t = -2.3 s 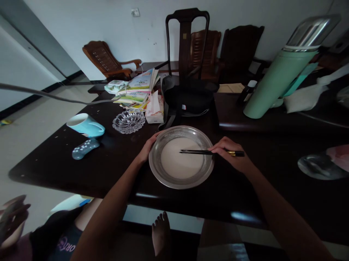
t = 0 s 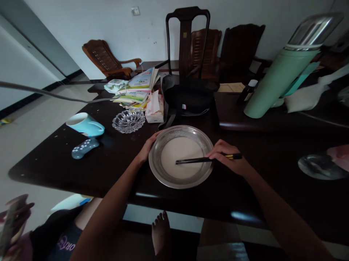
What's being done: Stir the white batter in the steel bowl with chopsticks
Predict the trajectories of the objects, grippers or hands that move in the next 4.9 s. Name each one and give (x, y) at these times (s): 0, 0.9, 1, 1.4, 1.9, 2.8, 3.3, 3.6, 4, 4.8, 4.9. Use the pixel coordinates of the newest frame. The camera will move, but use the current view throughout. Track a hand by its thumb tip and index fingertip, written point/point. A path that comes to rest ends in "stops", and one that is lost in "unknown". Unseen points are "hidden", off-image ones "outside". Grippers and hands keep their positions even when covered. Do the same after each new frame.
pair of black chopsticks with gold bands: (209, 159) (218, 157) (209, 158) (218, 157) (218, 157) (220, 151) (220, 152) (206, 155) (210, 158) (221, 154) (216, 157)
right hand: (212, 154)/(208, 159) (222, 147)/(217, 157) (212, 154)/(208, 158) (224, 146)/(219, 158) (223, 147)/(220, 157) (223, 145)/(218, 153) (222, 145)/(217, 153) (211, 154)/(206, 156) (214, 153)/(209, 158) (226, 143)/(221, 154) (221, 148)/(216, 157)

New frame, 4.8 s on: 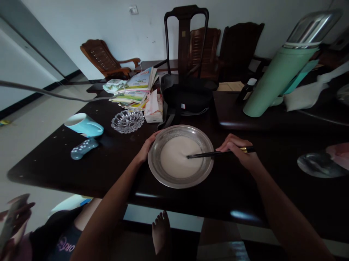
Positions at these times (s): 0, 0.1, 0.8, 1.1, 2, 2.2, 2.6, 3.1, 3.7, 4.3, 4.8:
pair of black chopsticks with gold bands: (220, 153) (215, 156) (209, 152) (211, 158) (219, 156) (204, 157) (214, 158) (215, 159) (208, 159) (207, 153) (206, 153)
right hand: (225, 143)/(220, 153) (220, 147)/(215, 157) (213, 151)/(209, 154) (214, 151)/(210, 158) (224, 144)/(220, 156) (209, 157)/(204, 159) (218, 150)/(213, 159) (218, 150)/(214, 160) (211, 154)/(206, 159) (211, 153)/(206, 154) (209, 154)/(206, 155)

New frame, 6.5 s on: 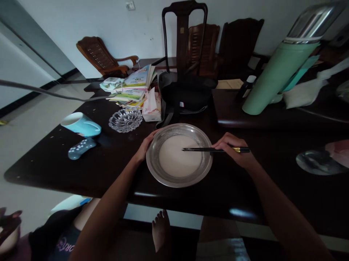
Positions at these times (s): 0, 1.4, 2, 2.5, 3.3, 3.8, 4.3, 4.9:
pair of black chopsticks with gold bands: (216, 149) (208, 152) (219, 150) (220, 151) (207, 156) (209, 156) (211, 158) (206, 154)
right hand: (219, 144)/(215, 151) (210, 152)/(207, 155) (220, 143)/(217, 152) (221, 143)/(217, 152) (210, 153)/(207, 157) (212, 151)/(209, 157) (214, 150)/(211, 158) (210, 152)/(206, 155)

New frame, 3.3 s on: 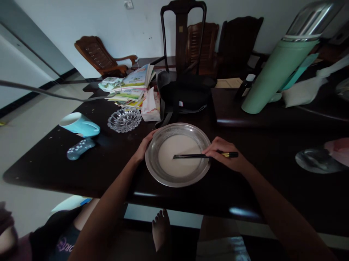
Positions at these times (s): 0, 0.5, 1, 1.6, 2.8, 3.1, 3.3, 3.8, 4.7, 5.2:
pair of black chopsticks with gold bands: (206, 156) (208, 156) (210, 157) (206, 153) (220, 151) (205, 152) (220, 152) (218, 154) (217, 154) (215, 156)
right hand: (210, 153)/(206, 157) (211, 150)/(208, 156) (213, 149)/(210, 157) (209, 152)/(205, 155) (223, 141)/(219, 152) (209, 153)/(205, 155) (223, 142)/(220, 153) (220, 144)/(217, 155) (219, 145)/(216, 155) (217, 146)/(214, 156)

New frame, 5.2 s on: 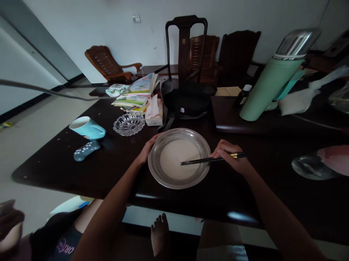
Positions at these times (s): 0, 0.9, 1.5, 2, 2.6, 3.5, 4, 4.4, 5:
pair of black chopsticks with gold bands: (213, 159) (215, 159) (206, 159) (206, 159) (208, 154) (206, 155) (209, 154) (204, 157) (214, 155)
right hand: (215, 150)/(213, 159) (218, 149)/(215, 159) (209, 156)/(206, 160) (209, 155)/(206, 159) (210, 154)/(208, 157) (209, 155)/(206, 158) (211, 152)/(209, 156) (207, 157)/(204, 159) (216, 149)/(213, 157)

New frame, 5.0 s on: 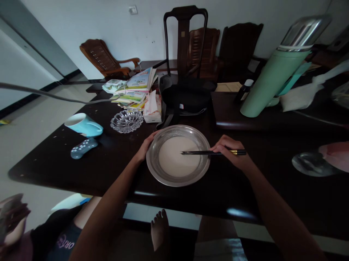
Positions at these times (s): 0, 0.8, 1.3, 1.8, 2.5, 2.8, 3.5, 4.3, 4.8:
pair of black chopsticks with gold bands: (214, 152) (203, 155) (204, 154) (207, 152) (210, 159) (215, 154) (203, 157) stops
right hand: (215, 147)/(213, 154) (207, 154)/(204, 157) (208, 154)/(205, 156) (210, 152)/(207, 154) (213, 151)/(210, 159) (217, 146)/(215, 155) (207, 156)/(204, 158) (212, 151)/(209, 157) (209, 154)/(206, 158)

